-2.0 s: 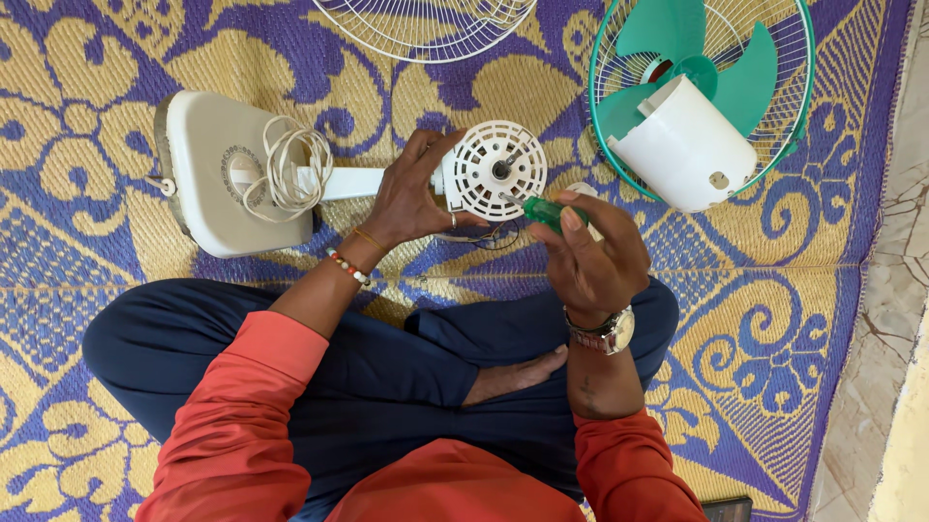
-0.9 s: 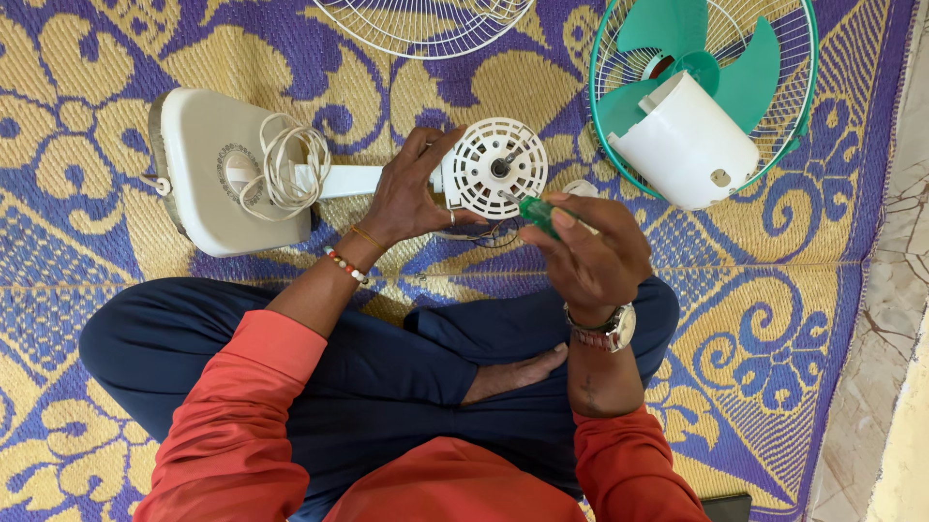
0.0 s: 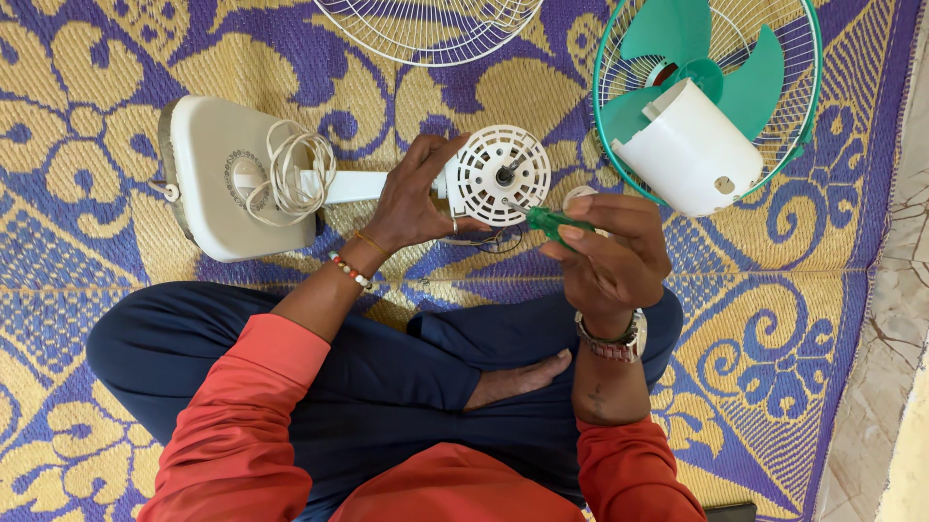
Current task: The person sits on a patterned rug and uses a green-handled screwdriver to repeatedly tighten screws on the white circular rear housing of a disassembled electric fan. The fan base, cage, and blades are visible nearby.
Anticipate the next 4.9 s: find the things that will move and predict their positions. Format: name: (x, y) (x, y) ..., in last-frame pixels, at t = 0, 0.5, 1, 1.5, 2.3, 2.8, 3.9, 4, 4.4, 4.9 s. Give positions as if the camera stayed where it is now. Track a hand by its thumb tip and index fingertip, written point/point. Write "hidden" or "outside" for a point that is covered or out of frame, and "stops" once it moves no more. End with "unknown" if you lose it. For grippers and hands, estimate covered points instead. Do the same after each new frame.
green-handled screwdriver: (547, 220) (551, 213) (553, 216) (554, 211) (557, 208) (554, 209) (565, 192) stops
right hand: (536, 241)/(570, 226) (559, 218)/(588, 200) (547, 226)/(585, 214) (554, 218)/(586, 202) (563, 210)/(595, 195) (560, 211)/(586, 196) (586, 195)/(613, 170) (586, 196)/(612, 170) (579, 196)/(608, 169) (558, 226)/(597, 189)

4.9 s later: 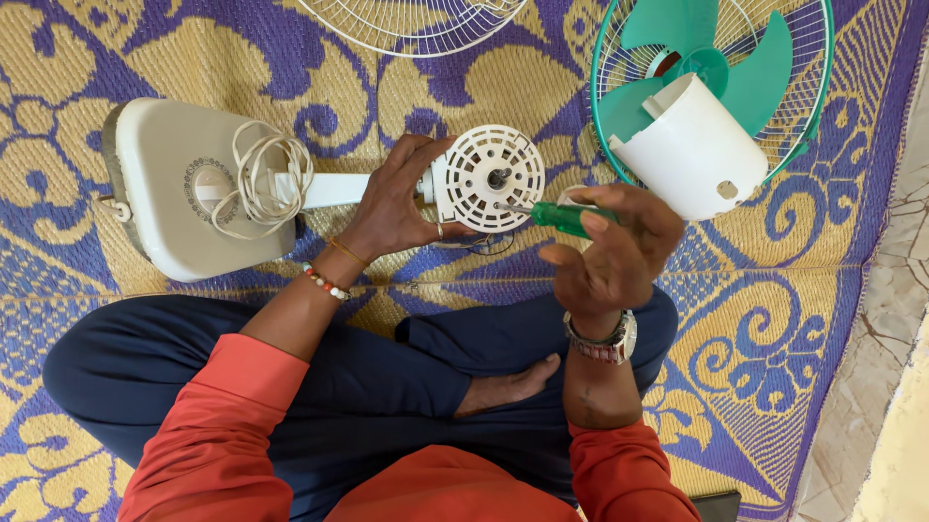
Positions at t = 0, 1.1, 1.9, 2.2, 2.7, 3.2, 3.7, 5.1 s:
green-handled screwdriver: (552, 215) (543, 240) (540, 230) (540, 225) (541, 233) (542, 227) (536, 234) (546, 235)
right hand: (550, 254)/(593, 216) (534, 254)/(563, 243) (560, 241)/(587, 218) (552, 235)/(577, 212) (540, 250)/(571, 232) (557, 246)/(589, 201) (526, 252)/(561, 229) (561, 243)/(586, 231)

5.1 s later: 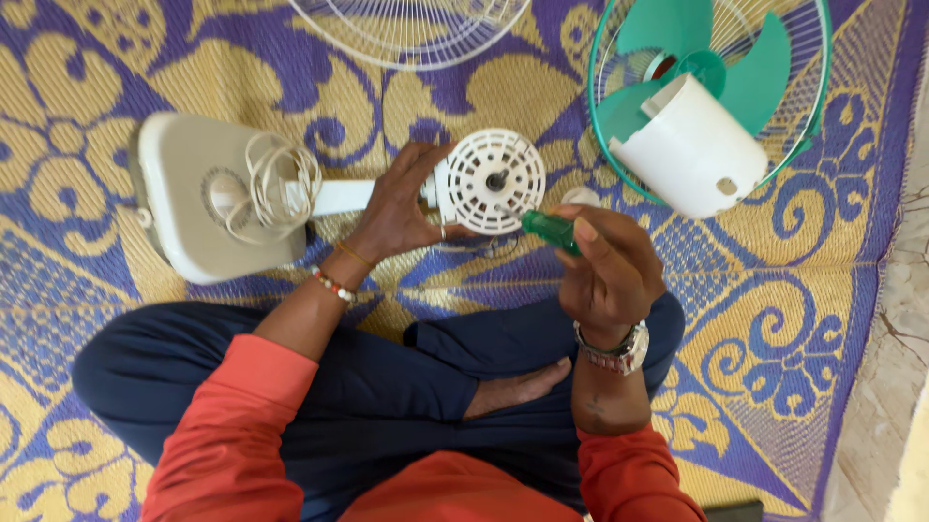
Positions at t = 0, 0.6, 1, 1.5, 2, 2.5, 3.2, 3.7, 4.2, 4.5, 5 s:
right hand: (559, 234)/(581, 220) (537, 233)/(571, 209) (563, 242)/(612, 222) (544, 228)/(584, 206) (537, 223)/(578, 195) (569, 240)/(624, 220) (541, 230)/(588, 206) (538, 234)/(580, 211) (534, 235)/(574, 210) (552, 250)/(600, 227) (543, 227)/(581, 205)

